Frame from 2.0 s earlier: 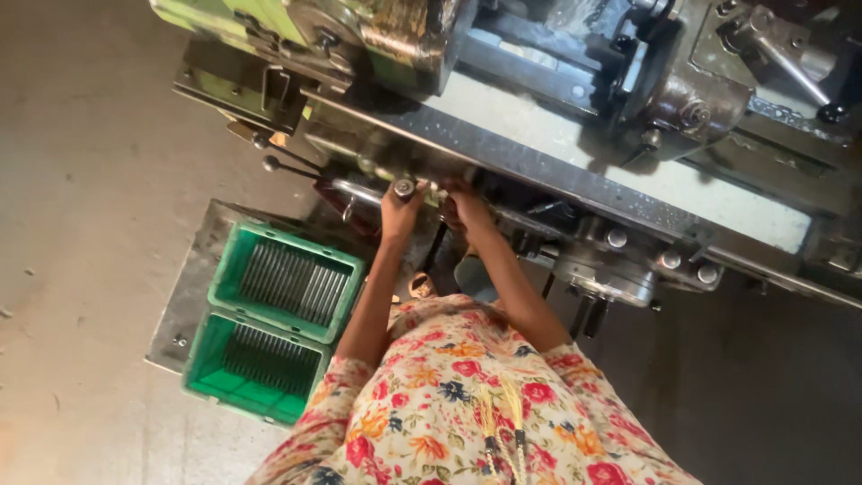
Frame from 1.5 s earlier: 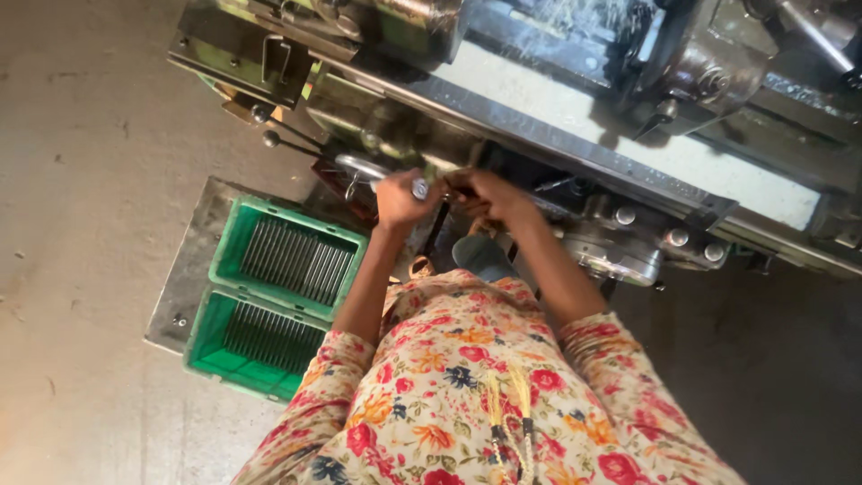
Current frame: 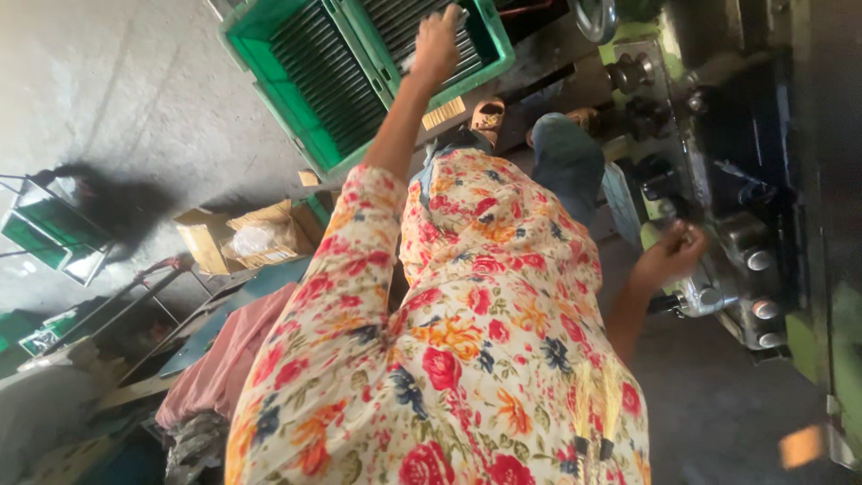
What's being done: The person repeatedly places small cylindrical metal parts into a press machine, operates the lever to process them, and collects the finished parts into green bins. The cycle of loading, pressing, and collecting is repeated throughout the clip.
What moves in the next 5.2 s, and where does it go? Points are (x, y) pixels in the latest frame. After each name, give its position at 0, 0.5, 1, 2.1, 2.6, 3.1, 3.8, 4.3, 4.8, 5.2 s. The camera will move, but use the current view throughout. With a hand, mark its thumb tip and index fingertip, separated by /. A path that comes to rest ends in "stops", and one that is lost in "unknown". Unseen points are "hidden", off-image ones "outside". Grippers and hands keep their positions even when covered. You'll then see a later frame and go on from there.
slim steel shaft: hidden hidden hidden (667, 87) (619, 103) (582, 119) (536, 139) (560, 144) (595, 135) (601, 127)
round steel clamp collar: (681, 234) (677, 210) (682, 221) (687, 103) (638, 102) (616, 102) (587, 103) (602, 127) (638, 109) (634, 126)
left hand: (450, 32)/outside (455, 56)/(434, 18) unknown
right hand: (682, 218)/(687, 223) (665, 198)/(672, 200) (671, 213)/(678, 216) (694, 121)/(691, 123) (646, 135)/(647, 131) (612, 139)/(604, 158) (601, 149)/(614, 136) (615, 167)/(635, 157) (660, 162)/(688, 155) (629, 171)/(652, 176)

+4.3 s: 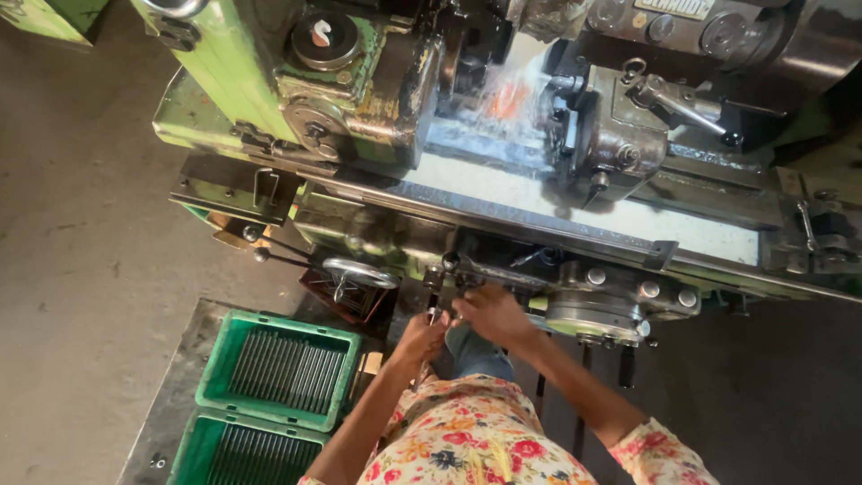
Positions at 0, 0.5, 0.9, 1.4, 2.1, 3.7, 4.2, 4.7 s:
steel lever with black ball knob: (692, 115) (692, 115) (692, 115) (692, 115) (692, 115) (675, 142) (669, 142) (673, 133)
slim steel shaft: (424, 342) (432, 320) (427, 314) (482, 248) (521, 246) (524, 122) hidden hidden
round steel clamp collar: (432, 313) (433, 288) (440, 296) (485, 242) (526, 236) (491, 110) hidden hidden
small dark hex key: hidden hidden hidden (512, 259) (568, 274) hidden hidden hidden
left hand: (449, 313)/(448, 327) (440, 286)/(445, 308) (453, 291)/(438, 314) (500, 243)/(483, 269) (539, 239)/(525, 257) (513, 79)/(507, 84) unknown
right hand: (461, 321)/(461, 306) (467, 296)/(469, 281) (465, 315)/(478, 304) (510, 258)/(531, 257) (570, 278)/(587, 278) (703, 177)/(713, 177) (697, 183)/(703, 178) (698, 169)/(704, 162)

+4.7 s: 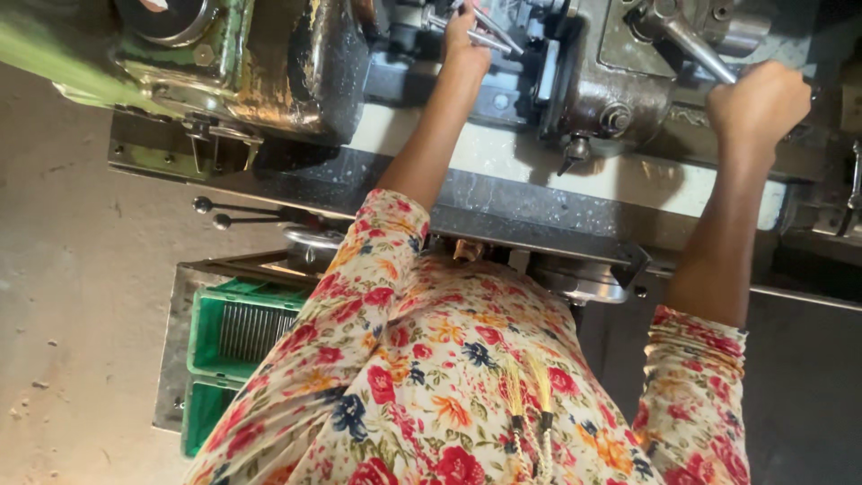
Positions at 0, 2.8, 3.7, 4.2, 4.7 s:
slim steel shaft: hidden (458, 72) (263, 260) (355, 253) (355, 284)
round steel clamp collar: hidden (435, 20) (264, 255) (354, 252) (355, 285)
right hand: (735, 89)/(745, 78) (851, 232)/(859, 214) (460, 247)/(460, 248) (405, 231)/(402, 254) (389, 257)/(403, 284)

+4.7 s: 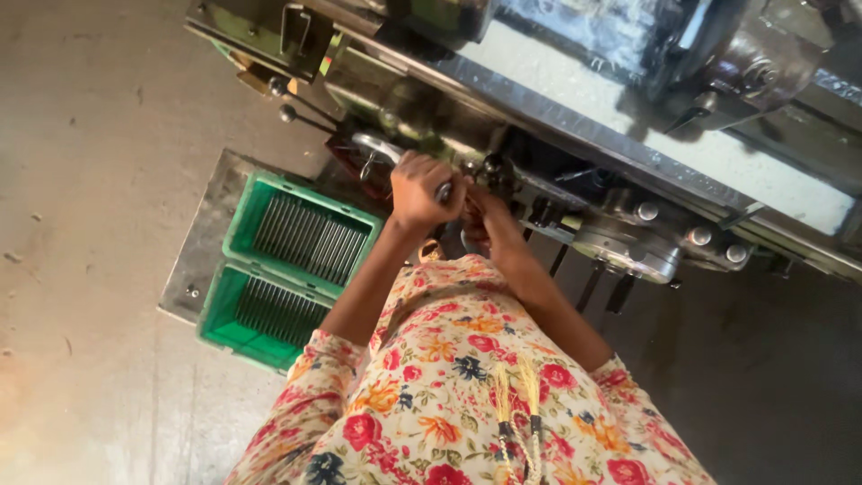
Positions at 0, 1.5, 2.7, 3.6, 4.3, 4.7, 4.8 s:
slim steel shaft: hidden hidden hidden (491, 175) (476, 194) (485, 207) (488, 211)
round steel clamp collar: (444, 193) (566, 245) (510, 233) (480, 162) (479, 190) (489, 202) (491, 207)
small dark hex key: hidden hidden hidden (493, 169) (504, 194) (514, 199) (515, 202)
left hand: (460, 176)/(448, 184) (321, 265)/(310, 253) (316, 250)/(314, 248) (481, 154)/(483, 143) (485, 210)/(469, 172) (498, 227)/(481, 182) (498, 231)/(484, 189)
right hand: (469, 182)/(477, 211) (550, 238)/(560, 238) (512, 227)/(521, 227) (500, 177)/(502, 171) (514, 196)/(499, 200) (529, 204)/(510, 207) (533, 209)/(513, 213)

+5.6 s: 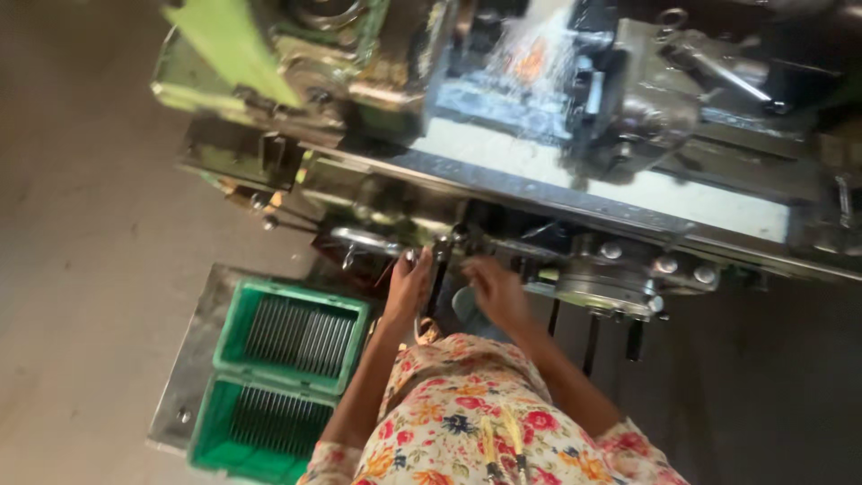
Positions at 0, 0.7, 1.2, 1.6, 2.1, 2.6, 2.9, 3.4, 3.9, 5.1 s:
steel lever with black ball knob: (734, 78) (734, 78) (734, 78) (734, 78) (734, 78) (716, 85) (716, 97) (708, 108) (694, 116) (709, 104)
slim steel shaft: (414, 290) (467, 239) (504, 166) (548, 102) (574, 112) (523, 127) (534, 93) (548, 64) hidden (527, 68)
round steel clamp collar: (412, 255) (471, 230) (502, 129) (550, 93) (576, 106) hidden hidden hidden hidden (489, 69)
small dark hex key: hidden hidden (557, 131) (599, 106) (629, 122) hidden hidden hidden hidden hidden
left hand: (428, 251)/(426, 259) (493, 235)/(490, 241) (523, 130)/(528, 149) (574, 86)/(556, 119) (597, 105)/(597, 132) (519, 76)/(525, 96) (534, 38)/(529, 47) (534, 24)/(529, 28) unknown
right hand: (472, 273)/(470, 263) (502, 249)/(500, 240) (536, 126)/(566, 135) (592, 95)/(600, 118) (632, 111)/(637, 133) (746, 102)/(754, 114) (725, 127)/(755, 125) (740, 142)/(756, 136) (719, 153)/(735, 151) (746, 132)/(759, 134)

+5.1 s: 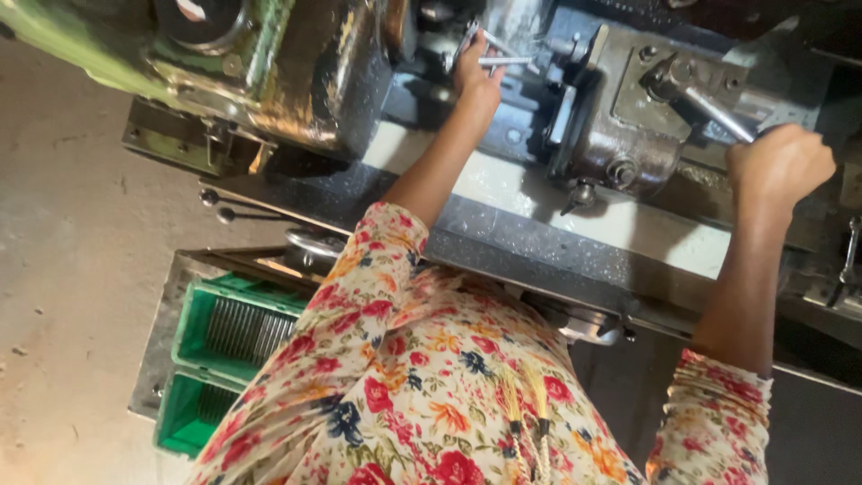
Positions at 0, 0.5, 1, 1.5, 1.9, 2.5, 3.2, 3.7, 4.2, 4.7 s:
steel lever with black ball knob: (718, 115) (719, 113) (722, 118) (725, 121) (704, 134) (726, 132) hidden hidden hidden hidden
slim steel shaft: (508, 51) (507, 45) (490, 37) (497, 46) hidden hidden (295, 256) (343, 272) (344, 322) (319, 307)
round steel clamp collar: (473, 30) (473, 28) (463, 24) hidden hidden hidden (298, 253) (346, 269) (349, 320) (321, 304)
small dark hex key: hidden hidden hidden hidden hidden hidden hidden (378, 275) (384, 312) hidden
left hand: (479, 10)/(479, 10) (477, 13)/(473, 19) (468, 8)/(467, 7) (470, 14)/(474, 17) (450, 40)/(463, 44) unknown
right hand: (755, 155)/(770, 161) (751, 150)/(770, 154) (761, 159)/(773, 161) (763, 164)/(770, 164) (729, 184)/(745, 181) (781, 386)/(795, 381) (477, 261)/(480, 258) (386, 259)/(378, 272) (372, 295)/(377, 308) (341, 296)/(348, 301)

